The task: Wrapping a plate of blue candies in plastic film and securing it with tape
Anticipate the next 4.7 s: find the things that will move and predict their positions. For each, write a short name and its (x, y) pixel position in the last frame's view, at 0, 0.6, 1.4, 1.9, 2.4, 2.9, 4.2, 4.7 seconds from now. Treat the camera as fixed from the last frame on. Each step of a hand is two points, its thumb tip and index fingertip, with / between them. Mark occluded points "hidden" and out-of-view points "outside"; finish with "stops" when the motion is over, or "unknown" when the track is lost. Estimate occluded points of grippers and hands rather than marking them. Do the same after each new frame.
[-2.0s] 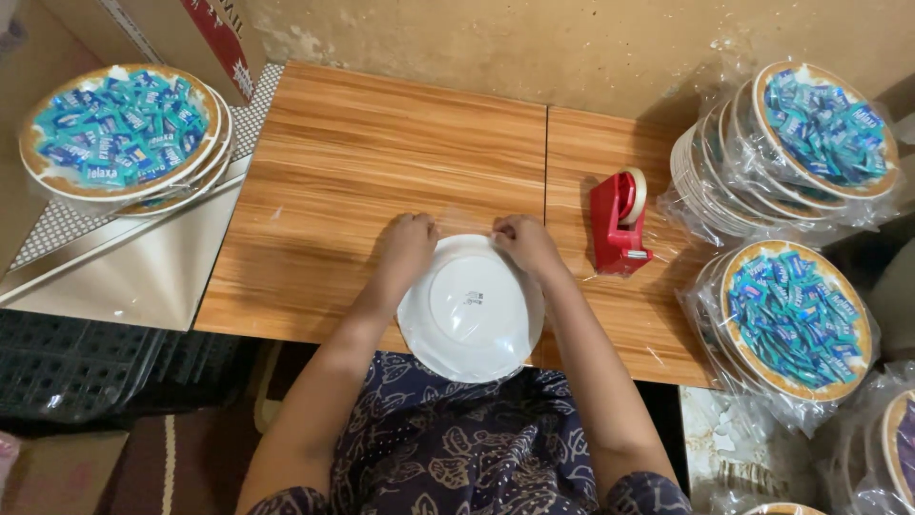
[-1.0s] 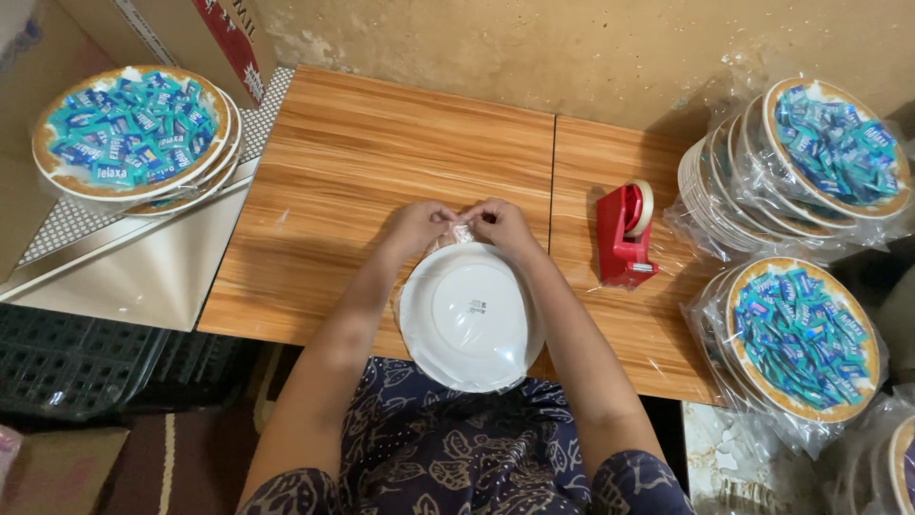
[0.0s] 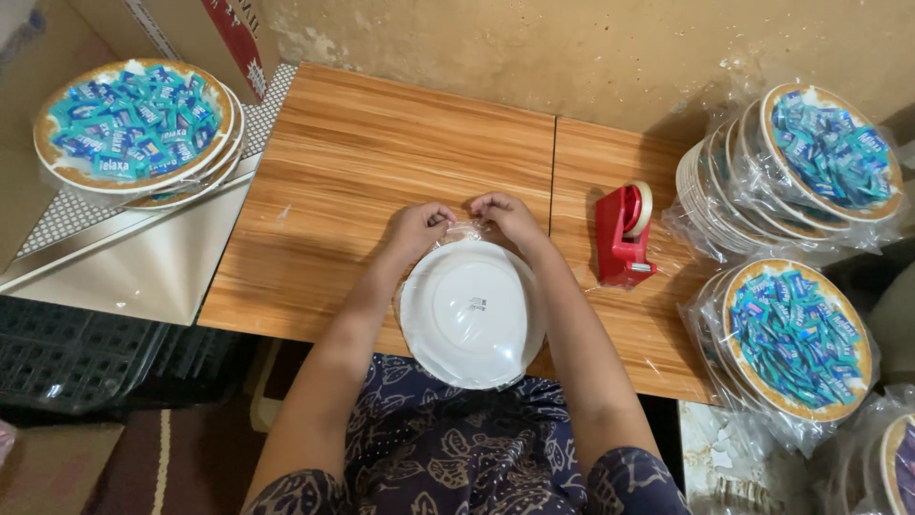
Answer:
left hand: (447, 227)/(452, 221) (458, 225)/(457, 222) (457, 234)/(458, 232) (457, 239)/(460, 235) (449, 241)/(457, 237) (461, 270)/(458, 253) (465, 265)/(460, 249) (467, 265)/(462, 250)
right hand: (478, 211)/(468, 208) (463, 230)/(462, 223) (463, 254)/(461, 254) (479, 244)/(477, 217) (472, 241)/(467, 234) (476, 248)/(474, 248) (647, 250)/(645, 255) (638, 277)/(638, 285)

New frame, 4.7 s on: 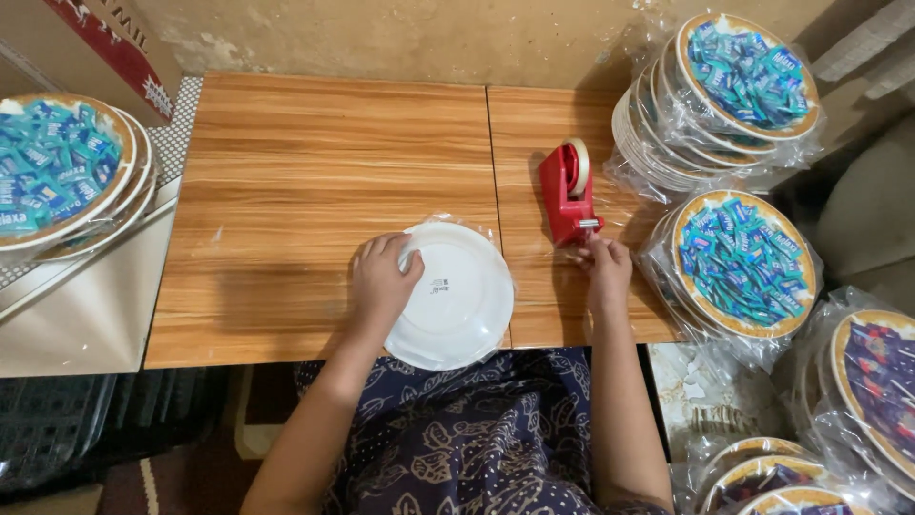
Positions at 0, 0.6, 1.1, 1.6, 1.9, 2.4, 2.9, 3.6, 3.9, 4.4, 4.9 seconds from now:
right hand: (590, 235)/(592, 243) (517, 219)/(521, 223) (424, 224)/(430, 231) (430, 229)/(438, 234) (435, 232)/(436, 217) (443, 215)/(424, 201) (421, 233)/(419, 231) (425, 237)/(423, 235) (427, 239)/(426, 237) (430, 256)/(422, 248) (426, 260)/(425, 250)

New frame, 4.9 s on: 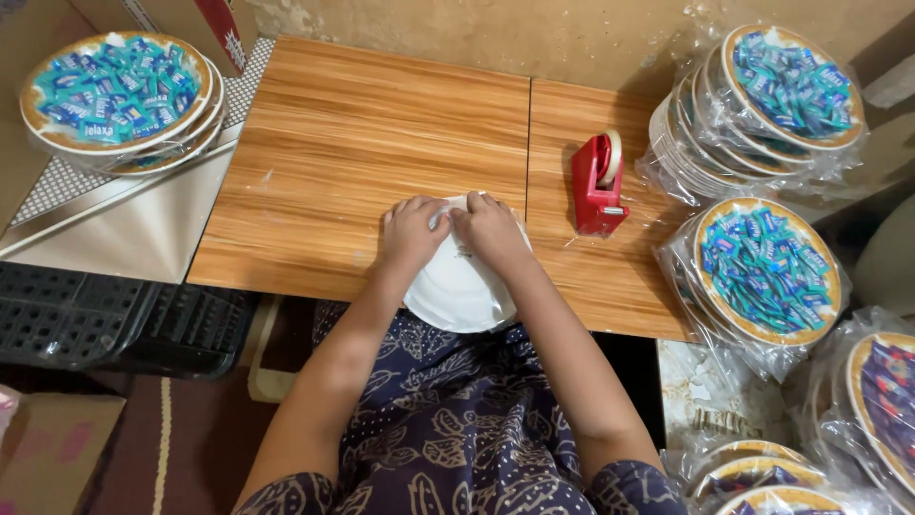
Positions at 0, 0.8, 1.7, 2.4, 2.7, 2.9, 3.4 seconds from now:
film-wrapped plate of blue candies: (457, 263) (464, 262) (461, 205) (350, 197) (198, 122) (142, 94) (85, 49)
left hand: (446, 216)/(446, 207) (447, 213)/(447, 201) (382, 197)/(384, 174) (276, 202)/(262, 183) (117, 146)/(81, 130) (63, 121)/(35, 99) (55, 104)/(4, 89)
right hand: (454, 228)/(454, 219) (473, 329)/(454, 291) (522, 208)/(515, 211) (402, 195)/(409, 194) (267, 120)/(272, 114) (217, 90)/(225, 89) (165, 75)/(190, 40)

